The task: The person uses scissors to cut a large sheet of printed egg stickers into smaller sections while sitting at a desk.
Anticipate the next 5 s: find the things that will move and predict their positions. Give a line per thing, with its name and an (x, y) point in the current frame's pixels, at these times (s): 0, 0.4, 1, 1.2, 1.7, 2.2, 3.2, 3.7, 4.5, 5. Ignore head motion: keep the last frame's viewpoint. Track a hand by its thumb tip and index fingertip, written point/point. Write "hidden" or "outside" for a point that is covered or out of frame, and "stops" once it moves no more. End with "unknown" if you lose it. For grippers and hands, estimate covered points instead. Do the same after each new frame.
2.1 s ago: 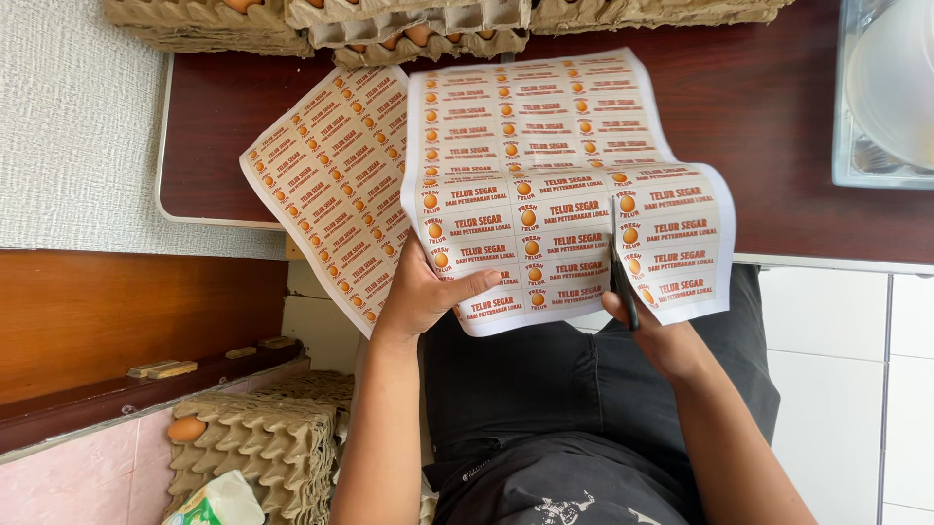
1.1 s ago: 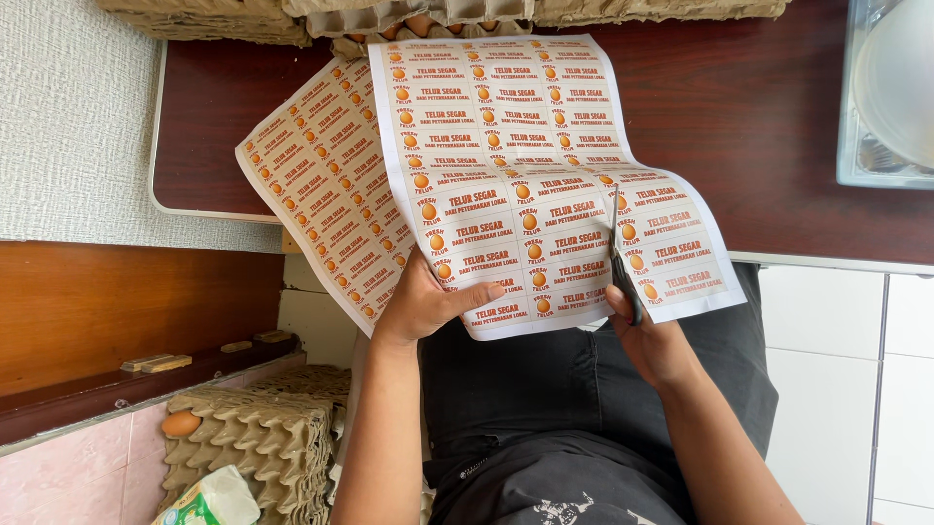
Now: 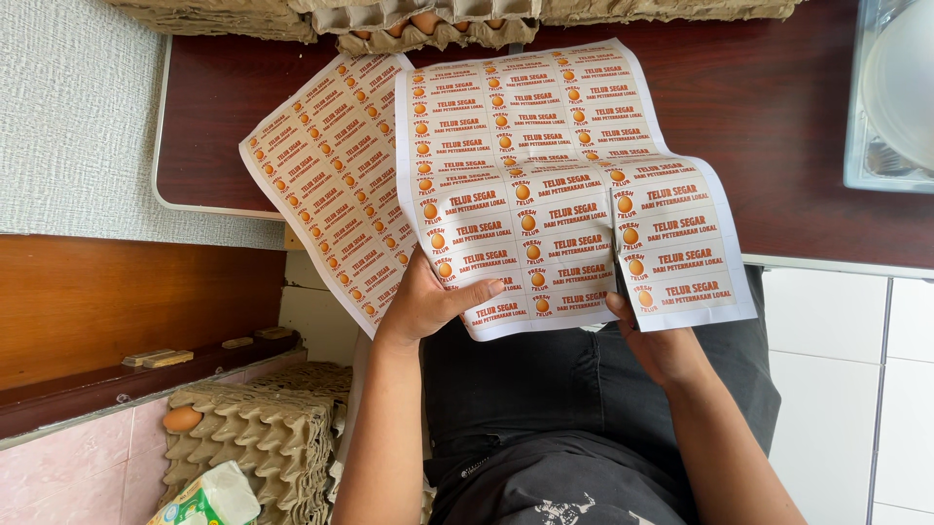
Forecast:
right hand: (614, 286)/(610, 255) (612, 287)/(610, 253) (611, 290)/(607, 270) (611, 292)/(608, 277) (603, 290)/(604, 277) (602, 290)/(600, 275) (601, 285)/(597, 277) (597, 284)/(595, 276) (594, 292)/(597, 282) (593, 292)/(601, 279)

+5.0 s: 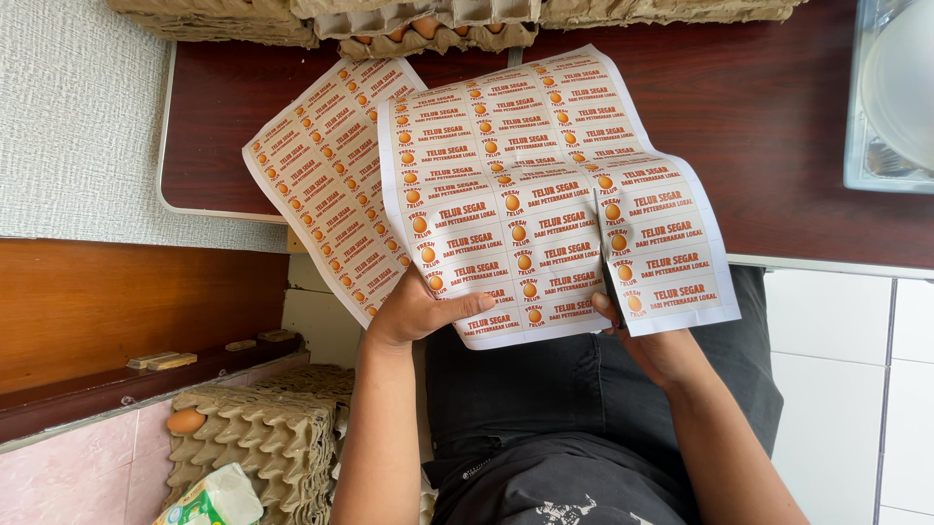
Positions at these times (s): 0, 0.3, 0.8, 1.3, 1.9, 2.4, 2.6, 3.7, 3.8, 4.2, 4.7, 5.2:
large printed egg sticker sheet: (534, 187) (534, 186) (534, 186) (536, 185) (539, 188) (530, 185) (531, 185) (505, 197) (509, 201) (505, 201) (506, 191) (505, 185)
black-handled scissors: (607, 273) (607, 272) (606, 272) (607, 272) (610, 269) (604, 252) (605, 253) (588, 258) (588, 259) (585, 264) (574, 269) (573, 269)
left hand: (490, 301)/(485, 231) (491, 302)/(485, 231) (488, 301)/(482, 235) (490, 303)/(483, 232) (488, 305)/(485, 240) (485, 302)/(483, 235) (485, 299)/(481, 228) (457, 268)/(446, 202) (460, 267)/(440, 198) (452, 277)/(436, 208) (453, 252)/(418, 215) (449, 251)/(427, 216)
right hand: (593, 293)/(601, 281) (596, 293)/(604, 279) (598, 298)/(603, 283) (599, 297)/(604, 285) (596, 292)/(603, 276) (588, 268)/(596, 249) (591, 267)/(598, 246) (586, 263)/(574, 251) (584, 262)/(571, 252) (579, 279)/(568, 267) (565, 275)/(553, 267) (562, 275)/(551, 272)

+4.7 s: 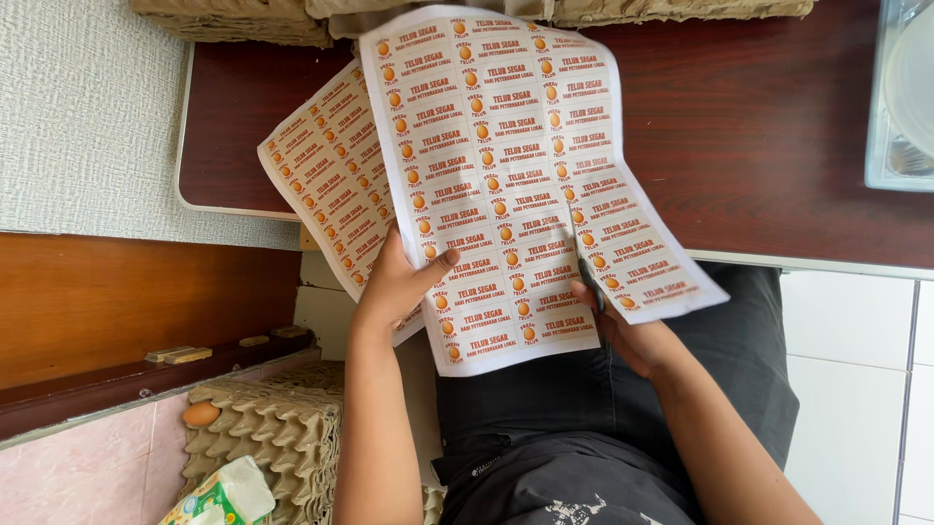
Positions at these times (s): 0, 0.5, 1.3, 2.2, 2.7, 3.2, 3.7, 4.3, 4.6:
left hand: (465, 249)/(430, 213) (461, 249)/(439, 214) (447, 257)/(440, 227) (451, 264)/(451, 231) stops
right hand: (577, 274)/(564, 266) (574, 274)/(562, 271) (574, 277)/(563, 276) (582, 277)/(570, 260) (587, 267)/(579, 250) stops

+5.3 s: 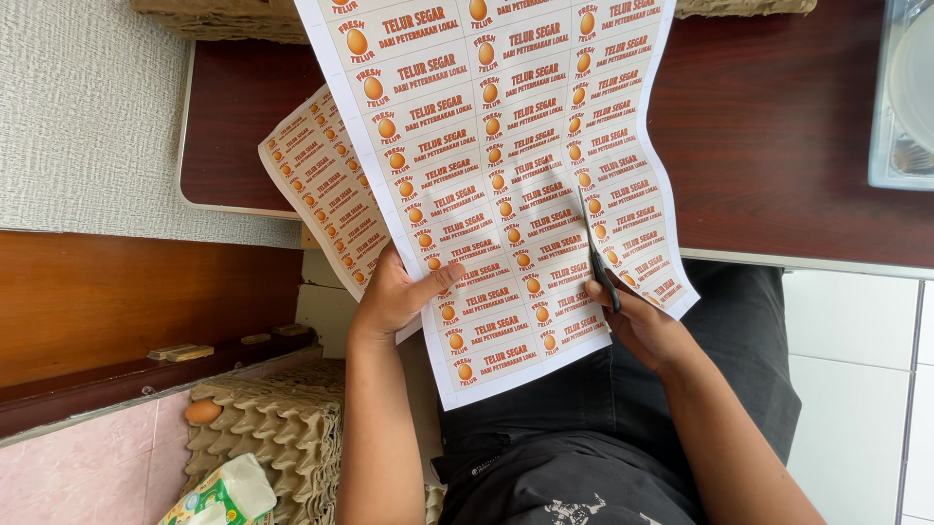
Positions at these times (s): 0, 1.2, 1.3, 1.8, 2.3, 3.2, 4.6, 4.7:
black-handled scissors: (595, 258) (596, 263) (596, 263) (591, 270) (588, 277) (590, 276) (596, 262) (597, 262)
left hand: (457, 264)/(451, 225) (452, 265)/(448, 225) (452, 269)/(447, 227) (452, 277)/(442, 222) (453, 293)/(443, 223) (450, 304)/(453, 238) (469, 305)/(473, 246) (470, 304)/(474, 245)
right hand: (586, 273)/(575, 255) (583, 286)/(589, 283) (584, 285)/(589, 282) (569, 279)/(565, 277) (576, 290)/(561, 275) (590, 293)/(564, 274) (592, 277)/(584, 262) (592, 278)/(585, 262)

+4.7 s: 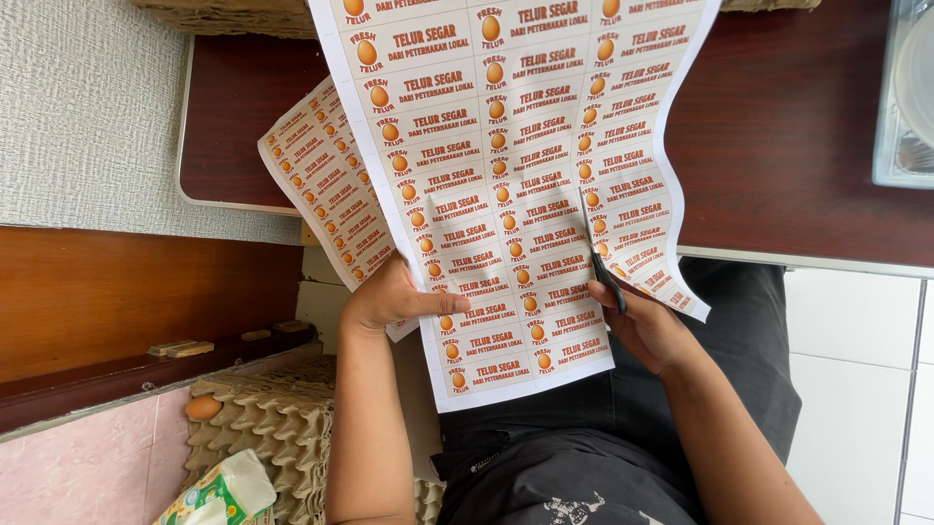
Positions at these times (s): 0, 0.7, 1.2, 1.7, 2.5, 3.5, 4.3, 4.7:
left hand: (469, 301)/(473, 242) (474, 304)/(474, 241) (470, 303)/(470, 237) (472, 300)/(473, 236) (472, 303)/(473, 237) (472, 302)/(473, 234) (443, 240)/(431, 202) (453, 251)/(438, 217)
right hand: (592, 275)/(585, 259) (594, 276)/(586, 254) (593, 274)/(582, 254) (587, 273)/(581, 264) (579, 271)/(580, 267) (579, 275)/(582, 271) (584, 282)/(596, 289) (582, 278)/(597, 286)

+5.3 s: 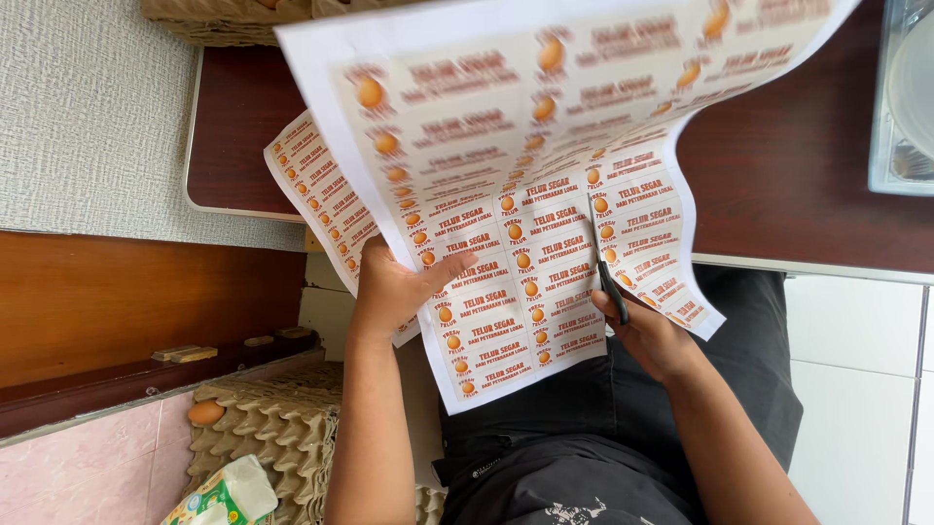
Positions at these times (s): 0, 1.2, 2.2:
large printed egg sticker sheet: (540, 193) (540, 216) (536, 209)
left hand: (469, 257)/(446, 226) (483, 255)/(456, 218) (492, 267)/(467, 232)
right hand: (592, 285)/(605, 291) (583, 271)/(578, 271) (578, 286)/(580, 287)

